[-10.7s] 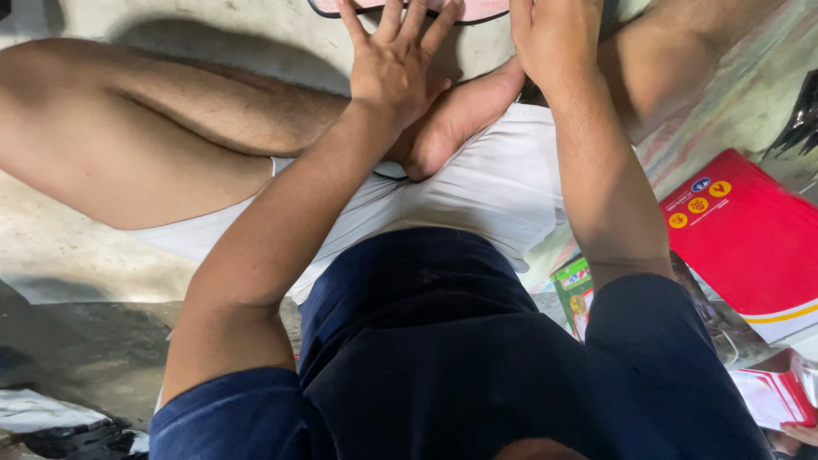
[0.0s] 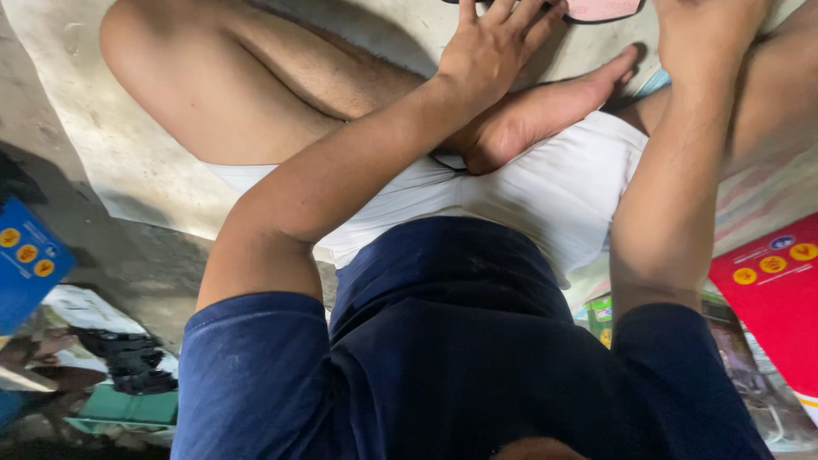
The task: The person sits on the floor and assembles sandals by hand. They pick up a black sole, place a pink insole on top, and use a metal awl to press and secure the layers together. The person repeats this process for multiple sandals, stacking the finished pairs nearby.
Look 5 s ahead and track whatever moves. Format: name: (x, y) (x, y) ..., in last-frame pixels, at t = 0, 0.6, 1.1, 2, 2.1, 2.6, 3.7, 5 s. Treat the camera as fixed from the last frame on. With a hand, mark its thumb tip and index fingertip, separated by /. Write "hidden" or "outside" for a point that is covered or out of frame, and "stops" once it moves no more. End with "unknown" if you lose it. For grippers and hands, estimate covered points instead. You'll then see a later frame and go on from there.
pink insole: (582, 6) (582, 6) (582, 6) (582, 6) (582, 6) (582, 6) (582, 6) (590, 23)
left hand: (516, 52)/outside (527, 51)/(549, 0) (531, 47)/outside (533, 66)/(577, 15) (532, 69)/(574, 15) stops

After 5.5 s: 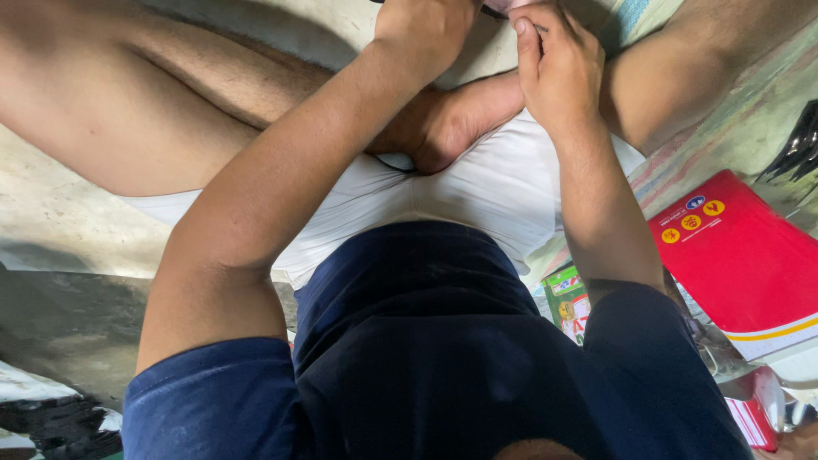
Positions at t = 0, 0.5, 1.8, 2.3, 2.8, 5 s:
pink insole: (498, 4) outside (499, 41) stops
right hand: (526, 25)/(520, 19) (464, 8)/outside unknown

